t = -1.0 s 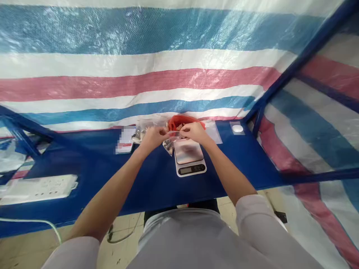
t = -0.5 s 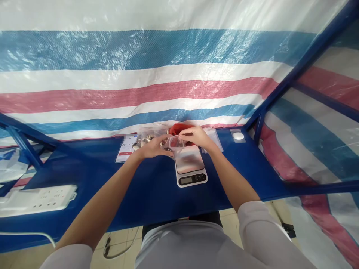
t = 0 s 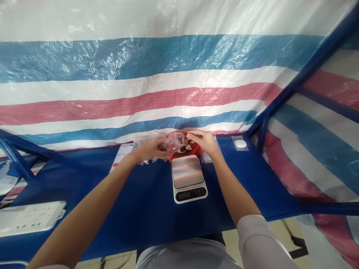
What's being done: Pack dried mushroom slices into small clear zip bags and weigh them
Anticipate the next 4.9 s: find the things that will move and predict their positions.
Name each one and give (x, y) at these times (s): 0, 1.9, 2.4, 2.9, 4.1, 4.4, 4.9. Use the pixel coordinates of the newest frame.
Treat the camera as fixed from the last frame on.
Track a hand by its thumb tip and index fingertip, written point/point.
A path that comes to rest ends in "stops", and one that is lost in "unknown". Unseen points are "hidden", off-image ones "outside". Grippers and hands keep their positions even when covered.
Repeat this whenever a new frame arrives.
small clear zip bag: (175, 143) (180, 134) (184, 131) (183, 130) (183, 131) (182, 132) (180, 128)

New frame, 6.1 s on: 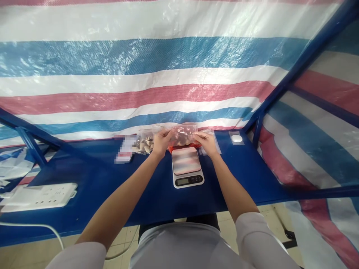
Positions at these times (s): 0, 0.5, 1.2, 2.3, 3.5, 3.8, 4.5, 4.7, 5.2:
small clear zip bag: (182, 135) (187, 141) (209, 143) stops
left hand: (177, 129)/(176, 133) (182, 137)/(180, 137) (208, 138)/(204, 141) (210, 152)/(211, 153) (212, 155)/(210, 153) (195, 150)/(195, 148) (170, 163)/(170, 154) stops
right hand: (193, 135)/(192, 134) (196, 139)/(194, 137) (215, 135)/(214, 135) (213, 132)/(212, 131) (210, 141)/(207, 138) (209, 148)/(207, 146) (203, 159)/(202, 152) stops

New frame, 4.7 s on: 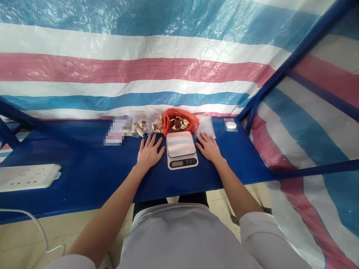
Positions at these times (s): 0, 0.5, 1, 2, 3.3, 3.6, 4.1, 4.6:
clear zip bag of mushroom slices: (156, 125) (156, 125) (156, 125) (154, 122) (150, 124) (160, 125) (170, 130) (170, 134)
left hand: (164, 147)/(162, 137) (164, 147)/(162, 137) (162, 145)/(160, 138) (154, 131)/(160, 124) (148, 125)/(147, 120) (155, 126)/(156, 124) (158, 129)/(158, 130) (166, 132)/(165, 130)
right hand: (197, 143)/(196, 136) (197, 143)/(196, 136) (198, 143)/(196, 136) (196, 136)/(195, 132) (188, 132)/(184, 127) (176, 126)/(174, 120) (178, 124)/(179, 123) (173, 126)/(174, 125)

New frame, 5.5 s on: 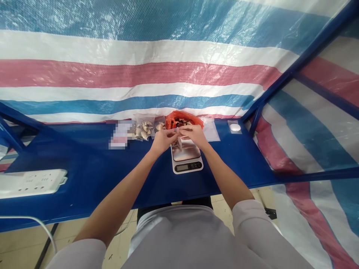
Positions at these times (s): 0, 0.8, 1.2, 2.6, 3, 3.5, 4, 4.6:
left hand: (179, 135)/(178, 139) (179, 133)/(176, 136) (181, 137)/(179, 139) (176, 135)/(173, 141) (175, 136)/(173, 140) (180, 135)/(178, 138) (175, 136)/(172, 142) (178, 131)/(171, 139)
right hand: (178, 131)/(177, 129) (179, 136)/(178, 138) (179, 137)/(177, 137) (180, 135)/(179, 138) (179, 134)/(179, 136) (177, 136)/(176, 137) (179, 137)/(177, 139) (178, 133)/(178, 136)

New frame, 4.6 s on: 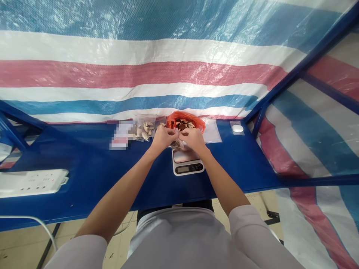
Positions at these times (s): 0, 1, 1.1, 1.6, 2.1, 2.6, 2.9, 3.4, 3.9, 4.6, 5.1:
clear zip bag of mushroom slices: (178, 141) (178, 140) (178, 139) (179, 139) (179, 137) (178, 137) (177, 136) (177, 133) (174, 136) (166, 138) (167, 147)
left hand: (179, 132)/(172, 141) (177, 134)/(174, 140) (181, 136)/(176, 141) (177, 138)/(174, 145) (178, 137)/(171, 145) (177, 136)/(176, 141) (176, 132)/(174, 133) (178, 140)/(177, 119) (178, 136)/(175, 126) (170, 127)/(170, 129) (172, 124)/(170, 131)
right hand: (179, 134)/(179, 137) (183, 133)/(181, 136) (181, 133)/(180, 134) (179, 135)/(179, 138) (181, 136)/(181, 140) (181, 135)/(181, 139) (184, 133)/(184, 137) (184, 130)/(185, 133) (180, 127)/(178, 130) (176, 130)/(176, 133) (169, 130)/(167, 131)

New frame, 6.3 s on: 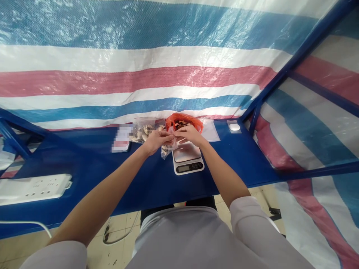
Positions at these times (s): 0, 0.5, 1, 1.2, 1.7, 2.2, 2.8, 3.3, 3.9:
clear zip bag of mushroom slices: (168, 144) (168, 145) (168, 142) (168, 141) (168, 142) (170, 141) (174, 137) (176, 125) (175, 117)
left hand: (178, 137)/(176, 138) (178, 140)/(175, 140) (171, 136)/(166, 139) (175, 135)/(171, 137) (168, 134)/(164, 138) (170, 144)/(172, 126) (170, 148)/(173, 137) (173, 132)/(171, 127) (172, 121)/(167, 120)
right hand: (172, 134)/(173, 136) (175, 137)/(175, 138) (178, 134)/(179, 136) (175, 134)/(177, 136) (176, 137)/(179, 138) (176, 133)/(178, 137) (182, 128)/(181, 130) (183, 122)/(182, 121) (189, 113)/(187, 117)

